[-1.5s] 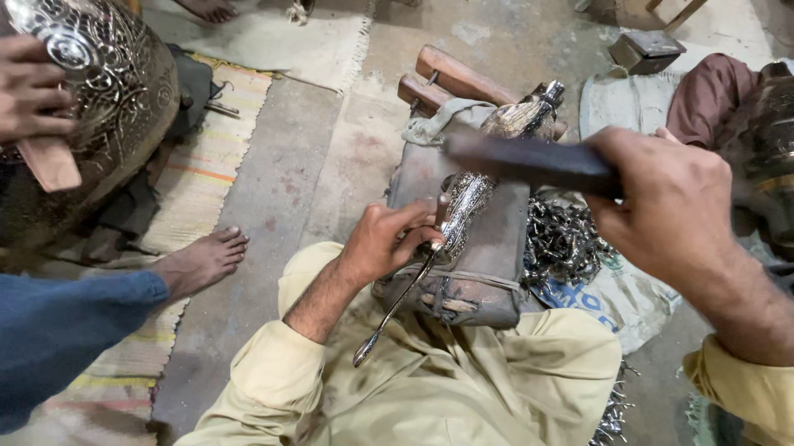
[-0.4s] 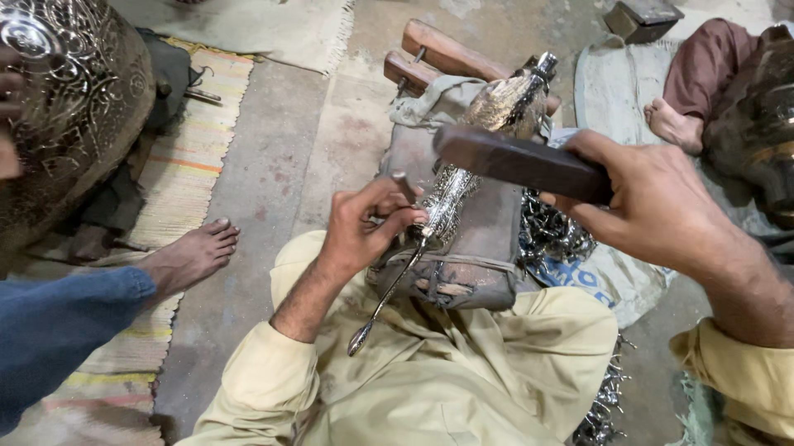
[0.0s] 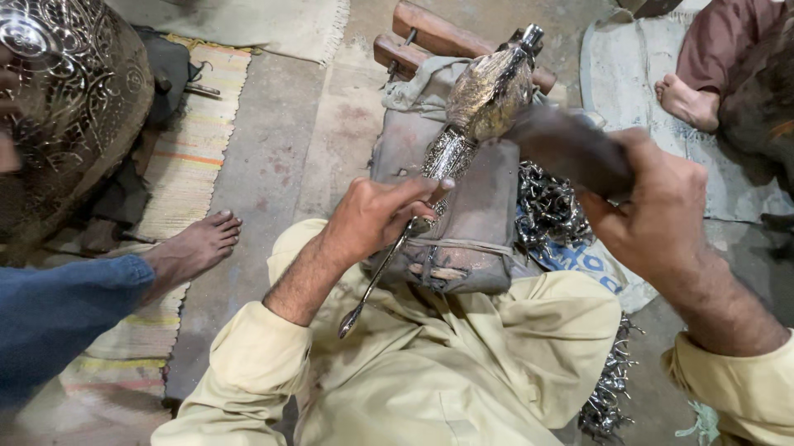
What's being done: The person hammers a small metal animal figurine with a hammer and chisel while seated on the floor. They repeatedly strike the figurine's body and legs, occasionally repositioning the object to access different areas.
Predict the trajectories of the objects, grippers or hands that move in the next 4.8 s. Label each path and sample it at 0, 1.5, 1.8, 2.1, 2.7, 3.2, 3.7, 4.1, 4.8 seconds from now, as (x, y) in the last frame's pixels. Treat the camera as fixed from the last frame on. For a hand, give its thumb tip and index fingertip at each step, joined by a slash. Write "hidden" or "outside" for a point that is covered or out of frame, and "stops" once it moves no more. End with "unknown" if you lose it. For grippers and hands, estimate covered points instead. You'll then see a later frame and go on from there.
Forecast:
dark flat wooden hammer stick: (602, 164) (594, 172) (593, 185) (587, 184) (580, 185) (581, 198) (593, 193) (585, 212) (592, 168)
small thin chisel: (435, 197) (426, 188) (430, 194) (429, 197) (434, 200) (428, 213) (433, 212) (424, 214) (409, 201)
left hand: (426, 209)/(432, 184) (416, 205)/(425, 179) (418, 210)/(427, 184) (416, 210)/(429, 185) (409, 214)/(431, 193) (410, 214)/(432, 198) (412, 213)/(431, 200) (402, 213)/(422, 200) (392, 205)/(407, 193)
right hand: (578, 192)/(583, 154) (581, 190)/(590, 159) (586, 195)/(584, 162) (581, 191)/(583, 158) (579, 196)/(585, 166) (596, 200)/(593, 176) (591, 198)/(587, 172) (590, 214)/(590, 191) (581, 186)/(575, 166)

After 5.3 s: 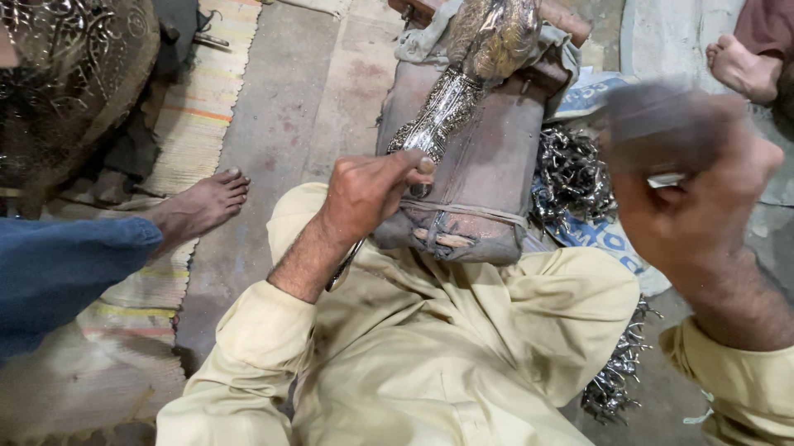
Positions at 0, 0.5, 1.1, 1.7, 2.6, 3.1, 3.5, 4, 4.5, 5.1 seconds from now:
metal lion figurine: (450, 99) (450, 99) (450, 99) (450, 99) (450, 99) (450, 99) (450, 99) (450, 99) (478, 84) (475, 91)
dark flat wooden hammer stick: (670, 130) (632, 187) (561, 277) (552, 270) (605, 115) (605, 129) (617, 146) (535, 312) (461, 276) (461, 276)
small thin chisel: (422, 168) (432, 192) (325, 196) (354, 122) (418, 140) (414, 140) (421, 152) (352, 214) (370, 187) (336, 174)
left hand: (413, 171)/(425, 157) (416, 181)/(430, 171) (339, 194)/(333, 190) (387, 149)/(368, 109) (401, 154)/(420, 124) (397, 160)/(417, 129) (410, 158)/(414, 135) (363, 211)/(354, 203) (376, 202)/(375, 192) (359, 194)/(353, 192)
right hand: (612, 155)/(617, 123) (601, 169)/(598, 138) (543, 262)/(545, 266) (535, 259)/(535, 256) (593, 137)/(592, 86) (597, 144)/(600, 102) (604, 157)/(593, 122) (530, 296)/(533, 283) (419, 199)/(431, 163) (425, 213)/(435, 191)

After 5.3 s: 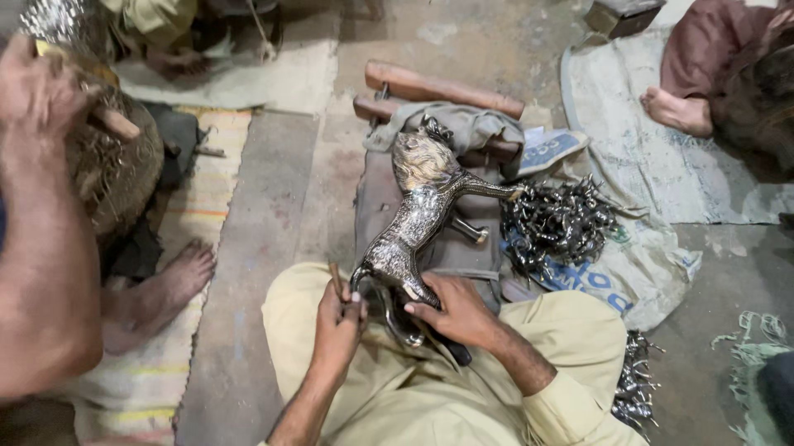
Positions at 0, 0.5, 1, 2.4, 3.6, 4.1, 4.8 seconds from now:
metal lion figurine: (422, 213) (369, 243) stops
dark flat wooden hammer stick: (452, 344) (452, 344) (452, 344) (575, 307) (378, 218) (398, 197) (414, 197)
small thin chisel: (337, 282) (316, 290) (305, 288) (328, 273) (361, 248) (371, 259) (373, 267)
left hand: (358, 296)/(353, 296) (328, 300)/(329, 300) (327, 298)/(319, 283) (351, 293)/(340, 270) (374, 259)/(367, 250) (379, 264)/(375, 258) (382, 271)/(374, 259)
right hand: (406, 307)/(414, 284) (476, 291)/(476, 284) (485, 326)/(480, 305) (575, 308)/(571, 296) (428, 219)/(405, 190) (437, 188)/(413, 173) (447, 203)/(425, 180)

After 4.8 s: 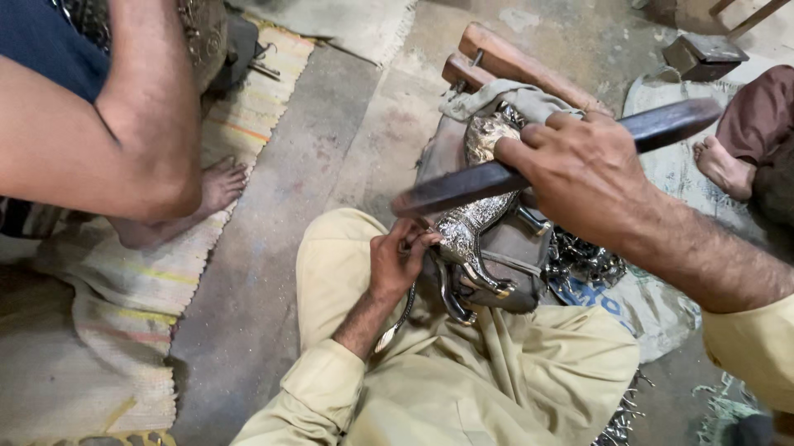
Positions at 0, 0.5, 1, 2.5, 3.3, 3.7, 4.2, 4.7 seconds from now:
dark flat wooden hammer stick: (558, 159) (544, 154) (530, 162) (573, 185) (557, 195) (556, 196) (548, 195) (571, 199)
small thin chisel: (421, 224) (416, 217) (419, 222) (423, 238) (424, 229) (420, 229) (424, 232) (430, 238)
left hand: (428, 231)/(424, 217) (427, 229)/(423, 218) (427, 231)/(422, 221) (436, 237)/(432, 231) (434, 237)/(433, 227) (432, 237)/(427, 220) (433, 241)/(428, 222) (437, 244)/(432, 236)
right hand: (534, 181)/(521, 150) (533, 170)/(516, 141) (529, 177)/(522, 143) (543, 188)/(534, 173) (553, 199)/(541, 180) (558, 201)/(545, 175) (551, 195)/(543, 179) (556, 201)/(540, 180)

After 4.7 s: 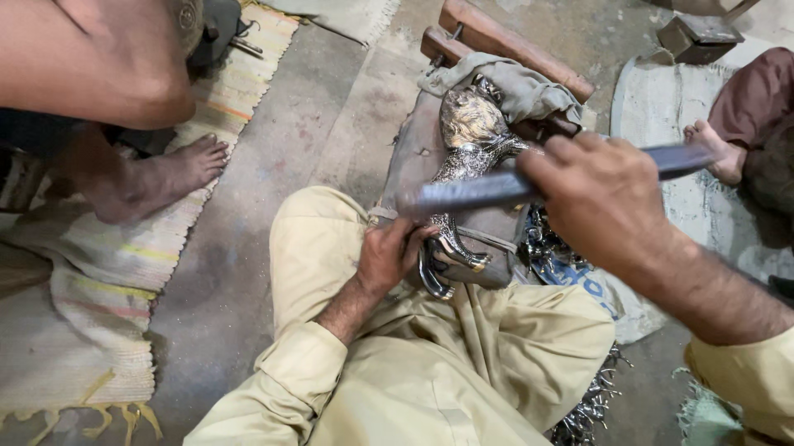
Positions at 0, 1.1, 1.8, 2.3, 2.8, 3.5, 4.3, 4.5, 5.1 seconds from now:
dark flat wooden hammer stick: (558, 180) (567, 185) (576, 174) (571, 177) (554, 165) (550, 166) (571, 180) (567, 184) (574, 185)
small thin chisel: (419, 224) hidden (429, 230) (430, 230) (432, 225) (429, 224) (434, 232) (428, 227) (437, 234)
left hand: (426, 230)/(422, 221) (428, 235)/(429, 225) (439, 235)/(430, 227) (442, 238)/(433, 226) (442, 237)/(432, 227) (439, 239)/(433, 228) (438, 243)/(435, 231) (440, 242)/(431, 230) (434, 248)/(437, 236)
right hand: (544, 182)/(528, 161) (548, 188)/(525, 165) (554, 182)/(533, 162) (553, 178)/(535, 161) (555, 175)/(535, 147) (555, 178)/(535, 153) (562, 188)/(536, 162) (559, 205)/(542, 165) (561, 192)/(534, 165)

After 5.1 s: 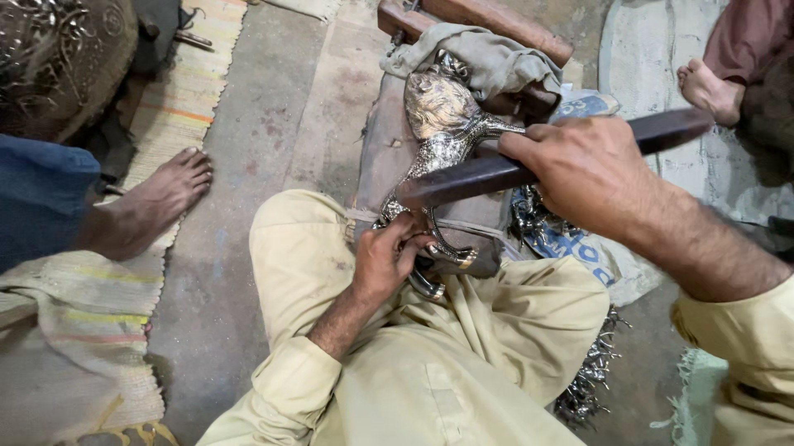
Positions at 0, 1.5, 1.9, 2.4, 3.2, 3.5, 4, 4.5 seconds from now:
dark flat wooden hammer stick: (555, 157) (553, 161) (540, 150) (548, 175) (568, 174) (554, 174) (552, 181) (548, 178)
right hand: (542, 167)/(511, 141) (546, 175)/(515, 148) (548, 171)/(528, 146) (550, 196)/(530, 155) (547, 178)/(522, 160) (542, 185)/(516, 157) (547, 192)/(523, 161) (547, 190)/(531, 165)

